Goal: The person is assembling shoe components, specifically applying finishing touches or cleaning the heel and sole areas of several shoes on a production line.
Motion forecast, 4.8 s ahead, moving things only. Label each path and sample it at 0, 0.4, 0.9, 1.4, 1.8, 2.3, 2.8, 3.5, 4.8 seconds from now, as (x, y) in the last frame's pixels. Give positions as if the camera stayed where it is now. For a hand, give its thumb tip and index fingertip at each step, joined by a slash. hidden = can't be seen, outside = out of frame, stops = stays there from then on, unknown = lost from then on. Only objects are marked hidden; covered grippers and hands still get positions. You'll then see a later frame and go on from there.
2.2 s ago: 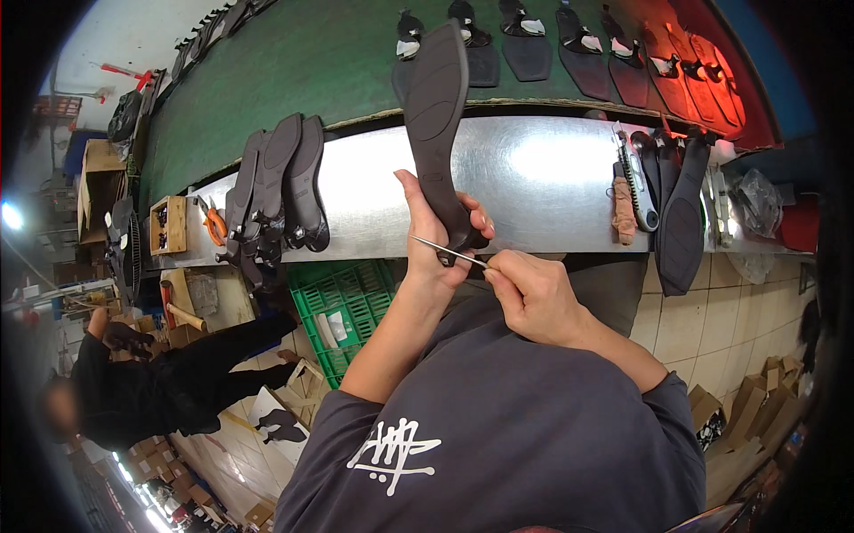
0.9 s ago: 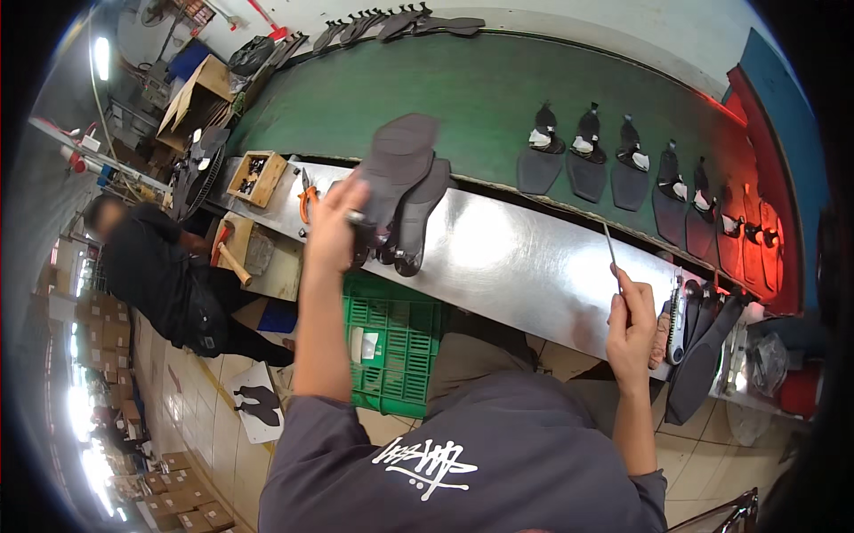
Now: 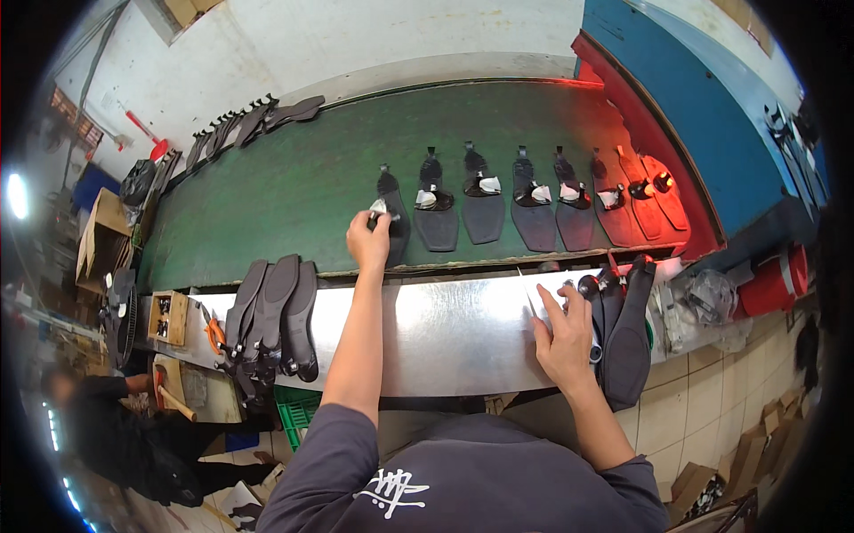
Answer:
awl with wooden handle: (534, 313) (526, 334) (526, 334) (526, 334) (529, 299) (474, 364) (440, 394) (445, 391) (531, 309)
flexible black shoe sole: (394, 227) (389, 230) (470, 372) (467, 365) (462, 335) stops
black shoe heel with white patch: (379, 213) (370, 218) (440, 375) (442, 368) (399, 344) (417, 353) (435, 361) (440, 359) (419, 369)
left hand: (390, 217)/(379, 216) (387, 225)/(377, 214) (425, 370)/(440, 360) (428, 364)/(440, 352) (391, 345)/(394, 335) (385, 350)/(409, 333) (404, 375)/(421, 329) (408, 373)/(423, 328) (443, 384)/(404, 325)
right hand: (540, 324)/(544, 291) (524, 342)/(524, 318) (474, 363)/(482, 351) (473, 344)/(481, 342) (523, 312)/(532, 285) (480, 366)/(465, 339) (445, 399)/(442, 348) (451, 396)/(446, 351) (538, 316)/(537, 295)

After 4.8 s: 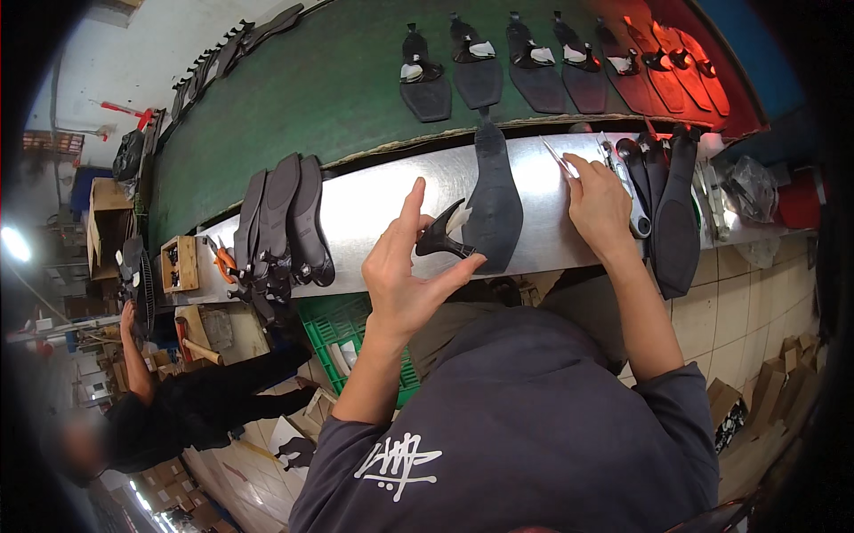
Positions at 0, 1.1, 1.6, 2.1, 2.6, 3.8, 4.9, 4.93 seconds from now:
awl with wooden handle: (567, 171) (569, 189) stops
flexible black shoe sole: (492, 200) (506, 220) (506, 275) (504, 274) (502, 274) (504, 278) (510, 266) (510, 264)
black shoe heel with white patch: (444, 233) (446, 263) (449, 264) (448, 263) (447, 263) (452, 267) (464, 259) (464, 258)
left hand: (476, 257)/(420, 183) (432, 272)/(428, 243) (439, 277)/(434, 244) (440, 277)/(435, 246) (436, 277)/(432, 245) (447, 284)/(442, 249) (444, 276)/(454, 240) (444, 274)/(455, 238)
right hand: (576, 179)/(571, 155) (510, 269)/(536, 240) (510, 299)/(497, 249) (509, 297)/(492, 252) (508, 296)/(491, 250) (507, 293)/(487, 251) (496, 277)/(482, 239) (496, 273)/(484, 236)

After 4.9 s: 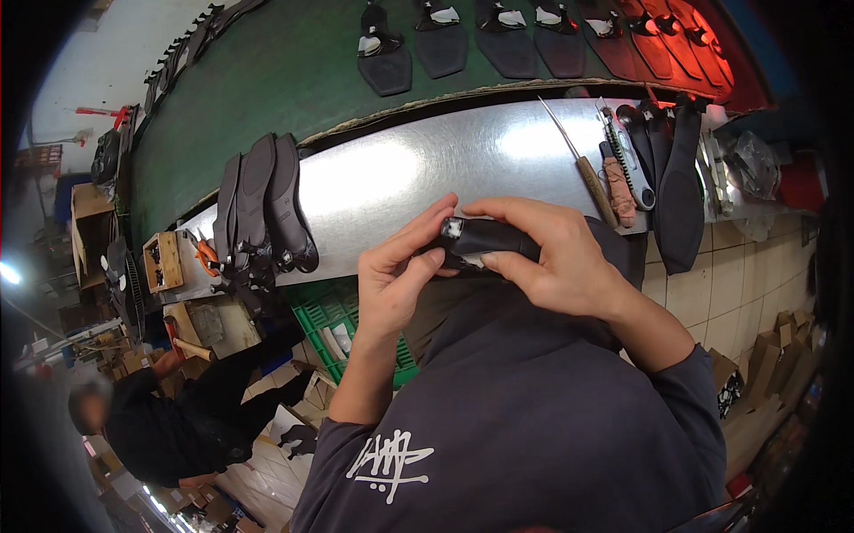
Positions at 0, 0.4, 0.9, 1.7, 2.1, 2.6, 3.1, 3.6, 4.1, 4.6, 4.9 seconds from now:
awl with wooden handle: (579, 160) (579, 160) (579, 160) (579, 160) (579, 160) (579, 160) (579, 160) (579, 160) (509, 148) (486, 324) (506, 306)
flexible black shoe sole: (510, 241) (512, 252) (510, 254) (506, 252) (498, 251) (501, 256) (497, 269) (458, 234) (401, 167) (431, 164) (474, 194)
black shoe heel with white patch: (459, 237) (458, 239) (456, 240) (451, 232) (441, 248) (448, 257) (451, 273) (378, 259) (371, 246) (423, 283) (456, 322)
left hand: (437, 255)/(447, 214) (442, 252)/(453, 210) (443, 251)/(453, 210) (444, 240)/(448, 205) (428, 238)/(439, 203) (436, 236)/(458, 220) (459, 258)/(466, 254) (380, 246)/(381, 232) (361, 223)/(373, 213) (403, 248)/(428, 250) (430, 280)/(455, 275)
right hand: (495, 253)/(482, 212) (498, 257)/(483, 247) (501, 266)/(483, 255) (493, 266)/(491, 249) (486, 283)/(480, 265) (488, 262)/(501, 251) (484, 270)/(496, 256) (517, 196)/(516, 163) (522, 185)/(510, 164) (488, 308)/(469, 264) (516, 312)/(493, 289)

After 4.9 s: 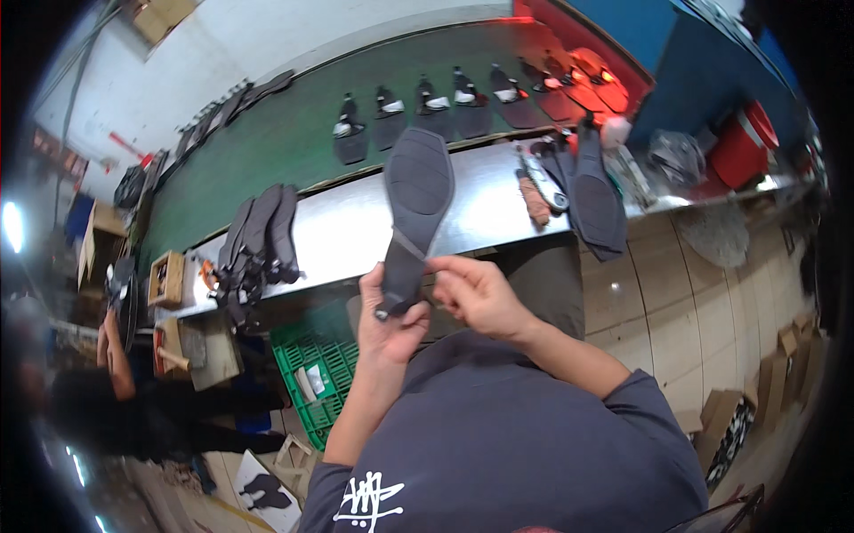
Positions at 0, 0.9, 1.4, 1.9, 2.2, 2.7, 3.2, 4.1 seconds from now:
awl with wooden handle: (422, 259) (402, 252) (394, 229) (386, 234) (398, 223) (472, 174) (490, 173) hidden
flexible black shoe sole: (414, 213) (441, 211) (374, 171) (385, 167) (360, 174) (227, 234) stops
black shoe heel with white patch: (396, 304) (364, 259) (375, 241) (388, 237) (342, 230) hidden hidden hidden
flexible black shoe sole: (350, 143) (350, 143) (350, 143) (350, 143) (350, 143) (350, 143) (350, 143) (388, 155)
black shoe heel with white patch: (347, 128) (347, 128) (347, 128) (347, 128) (347, 128) (347, 128) (334, 133) (380, 124)
left hand: (375, 263)/(394, 262) (303, 245)/(373, 244) (335, 211)/(376, 212) (353, 201)/(384, 211) (303, 201)/(329, 201) (206, 235)/(197, 236) (352, 132)/(323, 136) (369, 140)/(364, 131)
right hand: (440, 280)/(421, 265) (423, 261)/(416, 253) (412, 237)/(411, 234) (400, 242)/(402, 240) (416, 232)/(415, 233) (483, 184)/(474, 168) (501, 192)/(489, 163) (459, 157)/(458, 152)

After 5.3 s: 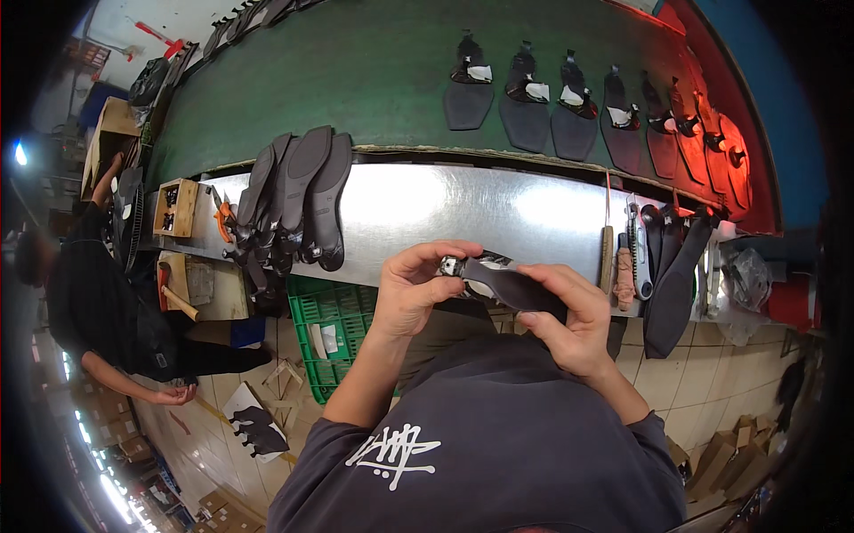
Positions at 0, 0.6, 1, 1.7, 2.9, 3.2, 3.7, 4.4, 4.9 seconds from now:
black shoe heel with white patch: (467, 272) (473, 267) (474, 270) (474, 274) (491, 282) (489, 276) (486, 271) (488, 271) (478, 270)
left hand: (458, 289)/(458, 251) (462, 282)/(463, 248) (462, 286)/(464, 251) (466, 293)/(468, 258) (463, 297)/(486, 265) (467, 283)/(490, 247) (475, 280)/(490, 242) (479, 274)/(493, 241) (469, 258)/(488, 227)
right hand: (523, 317)/(524, 267) (518, 317)/(517, 261) (524, 313)/(523, 271) (527, 310)/(521, 270) (514, 308)/(512, 267) (516, 296)/(511, 280) (514, 310)/(510, 293) (507, 310)/(511, 292) (504, 309)/(506, 295)

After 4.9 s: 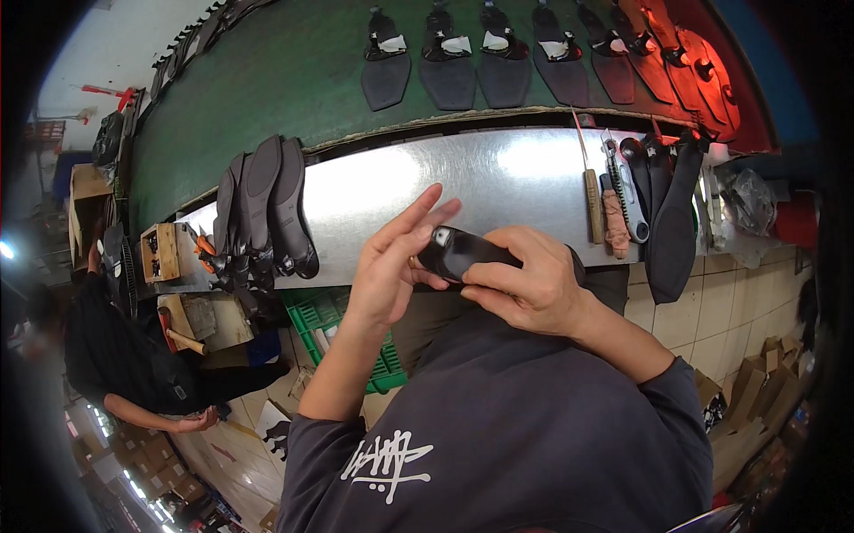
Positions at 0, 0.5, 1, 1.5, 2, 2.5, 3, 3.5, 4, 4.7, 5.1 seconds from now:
awl with wooden handle: (590, 173) (590, 173) (590, 173) (590, 173) (584, 154) (461, 266) (482, 250) (465, 272) (445, 269) (443, 257) (413, 320)
flexible black shoe sole: (494, 256) (492, 271) (496, 281) (475, 221) (472, 213) (483, 169) (484, 190) (504, 210) (499, 190) (387, 148) (371, 145)
black shoe heel with white patch: (442, 251) (446, 266) (448, 279) (390, 259) (401, 265) (431, 259) (434, 259) (426, 261) (416, 257) (424, 247) (404, 238)
left hand: (431, 240)/(447, 201) (439, 245)/(464, 235) (456, 266)/(466, 263) (392, 233)/(409, 227) (393, 242)/(404, 228) (421, 219)/(437, 225) (409, 218)/(430, 224) (372, 228)/(428, 240) (357, 222)/(413, 235) (363, 210)/(419, 218) (341, 201)/(385, 201)
right hand: (480, 286)/(476, 272) (485, 271)/(497, 263) (485, 275)/(495, 263) (572, 165)/(574, 147) (590, 176)/(582, 147) (478, 279)/(466, 230) (485, 258)/(468, 237) (471, 267)/(451, 261) (464, 276)/(459, 268) (463, 267)/(468, 267) (440, 313)/(444, 311)

